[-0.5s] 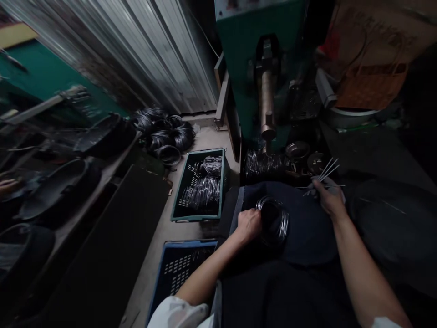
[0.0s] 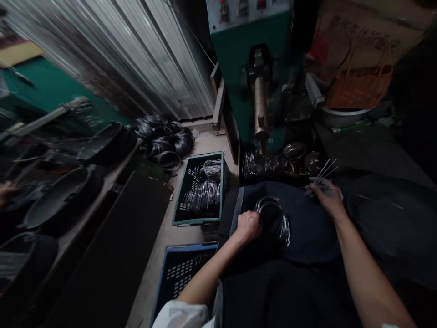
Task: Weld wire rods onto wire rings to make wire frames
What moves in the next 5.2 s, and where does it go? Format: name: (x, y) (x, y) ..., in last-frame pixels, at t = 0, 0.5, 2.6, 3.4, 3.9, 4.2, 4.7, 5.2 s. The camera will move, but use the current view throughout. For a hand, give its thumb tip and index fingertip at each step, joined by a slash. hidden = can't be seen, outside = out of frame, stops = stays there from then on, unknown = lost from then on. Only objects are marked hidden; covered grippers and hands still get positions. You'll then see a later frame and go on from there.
wire ring: hidden hidden hidden (268, 211) (265, 192) (270, 190) (273, 192) (276, 188)
bunch of straight wire rods: (322, 175) (322, 178) hidden hidden (281, 210) (271, 216) (274, 219) (275, 214)
stack of wire rings: (272, 221) (272, 225) (262, 223) (262, 222) (265, 215) stops
left hand: (259, 219)/(257, 220) (262, 228)/(257, 227) (261, 238)/(253, 235) (251, 224)/(252, 210) (256, 198)/(253, 188) (256, 196)/(255, 188) (258, 194)/(259, 185) (259, 193)/(261, 182)
right hand: (310, 183)/(311, 179) (315, 185)/(320, 187) unknown

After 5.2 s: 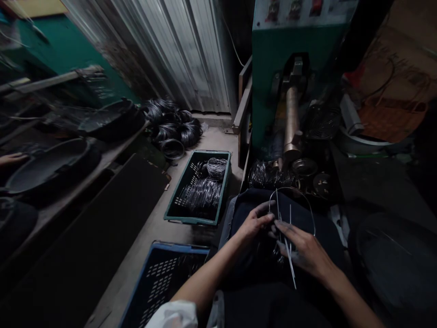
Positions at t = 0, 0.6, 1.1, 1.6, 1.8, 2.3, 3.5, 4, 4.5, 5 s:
wire ring: (292, 215) (293, 207) (296, 199) (299, 195) (296, 192) (288, 154) (274, 212) (271, 213) (273, 211) (273, 203)
bunch of straight wire rods: (287, 246) (289, 238) (293, 231) (296, 229) (299, 230) (305, 192) (318, 211) (314, 249) (310, 254) (310, 245)
left hand: (274, 217)/(274, 202) (276, 214)/(275, 195) (279, 207)/(277, 188) (280, 202)/(278, 184) (279, 198)/(276, 182) (275, 159)/(273, 149) (269, 199)/(265, 200) (266, 200)/(263, 202) (267, 197)/(263, 200) (265, 190)/(263, 194)
right hand: (284, 241)/(274, 223) (285, 234)/(276, 216) (290, 226)/(279, 211) (290, 223)/(279, 207) (290, 218)/(281, 204) (288, 174)/(287, 175) (323, 229)/(321, 225) (297, 239)/(292, 226) (290, 235)/(282, 222) (290, 227)/(282, 215)

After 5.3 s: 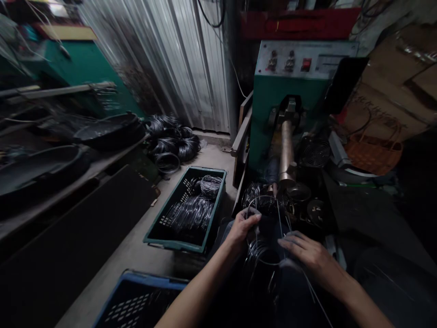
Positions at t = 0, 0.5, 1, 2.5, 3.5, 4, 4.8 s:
wire ring: (268, 230) (267, 199) (263, 182) hidden (234, 245) (283, 249) (293, 239)
bunch of straight wire rods: (309, 282) (309, 222) (309, 184) (323, 233) (312, 280) (285, 292) (293, 280)
left hand: (261, 214)/(258, 218) (262, 191)/(257, 193) (259, 174)/(255, 176) (257, 280)/(255, 282) (229, 248)/(224, 238) (264, 239)/(263, 231) (271, 238)/(271, 218)
right hand: (287, 258)/(277, 243) (288, 214)/(287, 204) (282, 186)/(282, 189) (314, 244)/(311, 240) (299, 282)/(294, 259) (272, 284)/(263, 260) (284, 274)/(272, 252)

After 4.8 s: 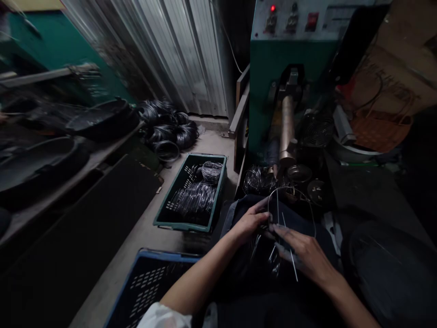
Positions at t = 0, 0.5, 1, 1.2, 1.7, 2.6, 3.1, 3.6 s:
wire ring: (292, 216) (292, 208) (293, 204) (289, 193) (281, 161) (268, 217) (266, 220) (266, 211)
bunch of straight wire rods: (291, 251) (292, 245) (296, 239) (295, 232) (295, 194) (322, 215) (280, 218) (279, 209)
left hand: (271, 215)/(271, 197) (273, 211)/(271, 191) (274, 206)/(272, 187) (272, 195)/(269, 178) (267, 165)/(266, 153) (260, 201)/(259, 205) (259, 205)/(257, 209) (259, 196)/(257, 201)
right hand: (283, 246)/(271, 228) (285, 239)/(272, 222) (285, 233)/(272, 217) (284, 220)/(276, 205) (284, 181)/(282, 183) (326, 225)/(326, 212) (284, 250)/(275, 222) (283, 240)/(274, 210)

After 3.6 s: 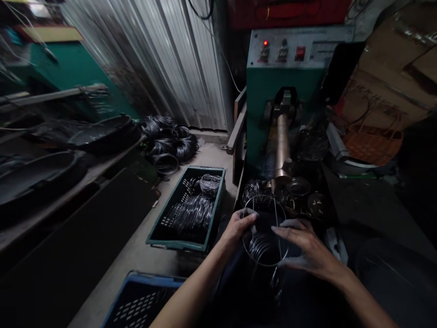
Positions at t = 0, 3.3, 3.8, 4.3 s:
stack of wire rings: (265, 261) (257, 283) (265, 292) (277, 301)
left hand: (257, 215)/(255, 220) (248, 298)/(247, 296) (246, 290)/(251, 281) (258, 302)/(265, 291)

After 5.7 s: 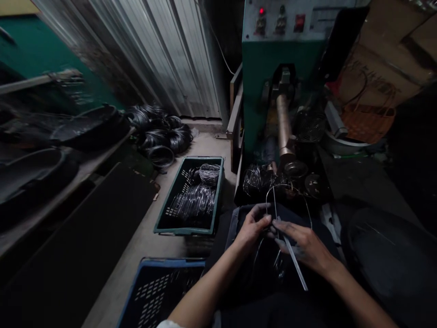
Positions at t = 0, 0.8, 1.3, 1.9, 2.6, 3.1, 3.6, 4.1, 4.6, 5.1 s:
wire ring: (288, 213) (294, 203) (287, 181) (280, 158) (274, 218) (269, 216) (270, 208) (269, 202) (264, 167) (261, 158)
bunch of straight wire rods: (292, 255) (300, 242) (306, 229) (304, 197) (310, 200) (305, 255) (307, 245) (310, 239) (312, 168) (311, 159)
left hand: (272, 217)/(270, 206) (277, 207)/(273, 196) (275, 187)/(270, 180) (271, 160)/(266, 157) (267, 204)/(264, 207) (262, 205)/(259, 208) (262, 196)/(259, 201) (261, 190)/(258, 195) (259, 159)/(254, 163) (255, 151)/(252, 156)
right hand: (282, 241)/(272, 224) (290, 229)/(278, 216) (287, 208)/(282, 203) (285, 175)/(283, 177) (307, 221)/(310, 219) (292, 247)/(282, 227) (290, 233)/(279, 221) (288, 225)/(278, 214) (286, 170)/(286, 175) (282, 162)/(284, 168)

